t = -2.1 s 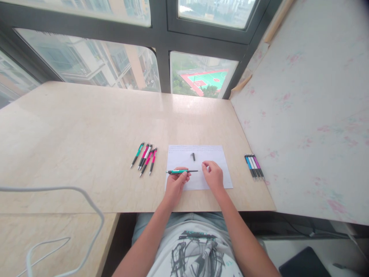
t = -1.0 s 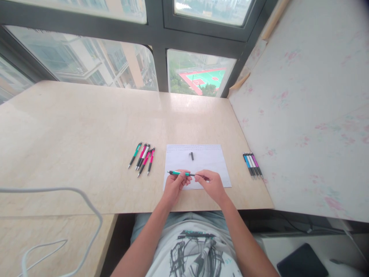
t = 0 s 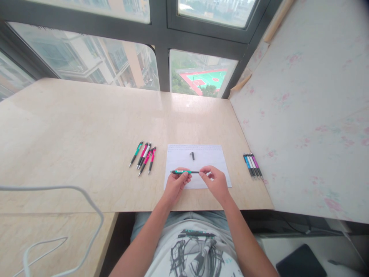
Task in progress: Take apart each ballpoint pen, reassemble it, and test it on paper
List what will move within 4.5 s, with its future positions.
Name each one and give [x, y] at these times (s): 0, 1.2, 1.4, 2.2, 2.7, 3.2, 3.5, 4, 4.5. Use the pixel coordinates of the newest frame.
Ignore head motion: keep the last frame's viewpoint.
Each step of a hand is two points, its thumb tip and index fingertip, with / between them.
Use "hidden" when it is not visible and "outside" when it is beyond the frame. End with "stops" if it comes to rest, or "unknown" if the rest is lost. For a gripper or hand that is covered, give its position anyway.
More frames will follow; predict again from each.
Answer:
black pen front tube: [196, 172] [195, 172] [195, 170] [207, 167] [201, 154] [196, 156] stops
left hand: [188, 173]/[188, 172] [187, 173]/[187, 172] [186, 172]/[186, 171] [181, 171]/[182, 169] [183, 171]/[184, 169] [183, 171]/[185, 169] [186, 172]/[187, 171] [182, 169]/[182, 168] [184, 170]/[185, 169]
right hand: [201, 173]/[201, 173] [201, 170]/[201, 180] [202, 172]/[200, 172] [213, 169]/[212, 167] [205, 156]/[204, 159] [204, 159]/[202, 165] [200, 173]/[199, 177] [205, 172]/[204, 175] [202, 156]/[201, 162]

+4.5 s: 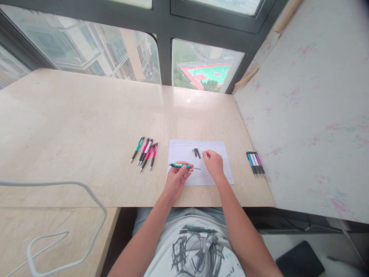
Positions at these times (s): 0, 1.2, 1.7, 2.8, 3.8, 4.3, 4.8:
green pen barrel: [181, 165] [182, 166] [188, 169] [185, 168] [201, 161] [209, 155] [208, 155]
thin ink refill: [197, 168] [201, 153] stops
left hand: [187, 167]/[187, 165] [187, 167]/[188, 166] [195, 172]/[192, 169] [193, 173]/[189, 169] [195, 172]/[196, 168] [187, 172]/[190, 170] [192, 179]/[189, 185]
right hand: [205, 152]/[203, 158] [207, 158]/[206, 160] [199, 169]/[196, 170] [207, 157]/[205, 156] [206, 170]/[205, 168] [212, 165]/[212, 166] [211, 178]/[210, 185]

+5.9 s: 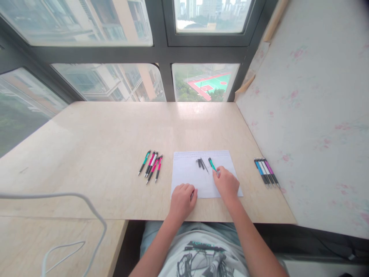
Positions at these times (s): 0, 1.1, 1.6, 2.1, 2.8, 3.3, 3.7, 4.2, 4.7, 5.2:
green pen barrel: [212, 165] [185, 177] [184, 177] [185, 179] [186, 179] [187, 179] [187, 179] [186, 179] [186, 178] [183, 176]
left hand: [195, 190]/[193, 197] [188, 180]/[191, 178] [188, 180]/[187, 177] [189, 180]/[188, 180] [189, 181]/[187, 178] [191, 182]/[189, 179] [191, 182]/[189, 178] [189, 181]/[189, 179] [187, 180]/[187, 177] [186, 179]/[187, 175]
right hand: [215, 172]/[218, 172] [210, 167]/[208, 162] [212, 165]/[209, 167] [202, 175]/[200, 179] [200, 181]/[199, 180] [200, 182]/[198, 182] [199, 182]/[197, 182] [199, 183]/[196, 183] [212, 171]/[211, 169] [216, 168]/[215, 169]

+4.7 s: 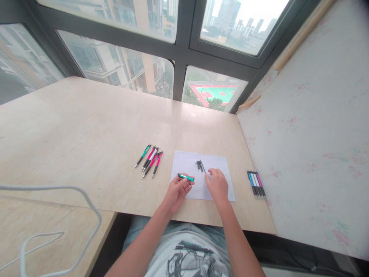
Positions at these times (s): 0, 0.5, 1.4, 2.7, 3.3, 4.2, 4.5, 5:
thin ink refill: [204, 167] [210, 164] [201, 181] [200, 180] stops
right hand: [209, 175]/[208, 173] [214, 172]/[212, 173] [210, 185]/[208, 188] [206, 171]/[201, 166] [208, 175]/[207, 175] [213, 181]/[211, 182] [208, 182]/[206, 181] [206, 175]/[205, 171]

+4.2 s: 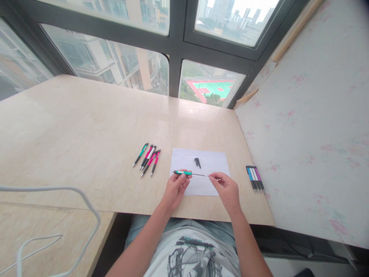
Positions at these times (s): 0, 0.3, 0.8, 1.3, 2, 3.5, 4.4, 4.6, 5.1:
black pen front tube: [199, 163] [199, 163] [199, 163] [203, 161] [215, 179] [201, 180] stops
right hand: [211, 178]/[210, 178] [207, 178]/[205, 178] [205, 172]/[204, 168] [207, 166]/[206, 167] [223, 183]/[222, 180] [207, 178]/[205, 184] [204, 180]/[205, 188] [203, 182]/[203, 183] [203, 182]/[204, 180]

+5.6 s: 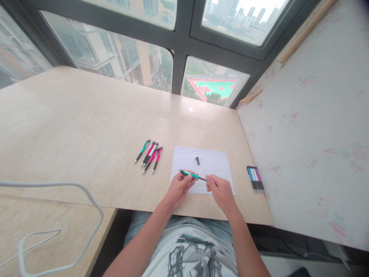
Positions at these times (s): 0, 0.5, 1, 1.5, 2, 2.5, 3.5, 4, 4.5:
black rubber pen grip: [198, 161] [198, 161] [203, 163] [201, 161] [215, 180] [217, 183] [209, 180] [206, 178] [206, 178]
silver pen tip cone: [196, 158] [196, 158] [196, 158] [196, 158] [196, 158] [196, 158] [196, 158] [196, 158] [203, 166]
right hand: [209, 177]/[209, 190] [198, 163]/[200, 154] [205, 166]/[206, 168] [202, 164]/[202, 165] [218, 182]/[216, 179] [220, 186]/[218, 183] [210, 182]/[208, 180] [217, 168]/[208, 169] [195, 155]/[195, 152]

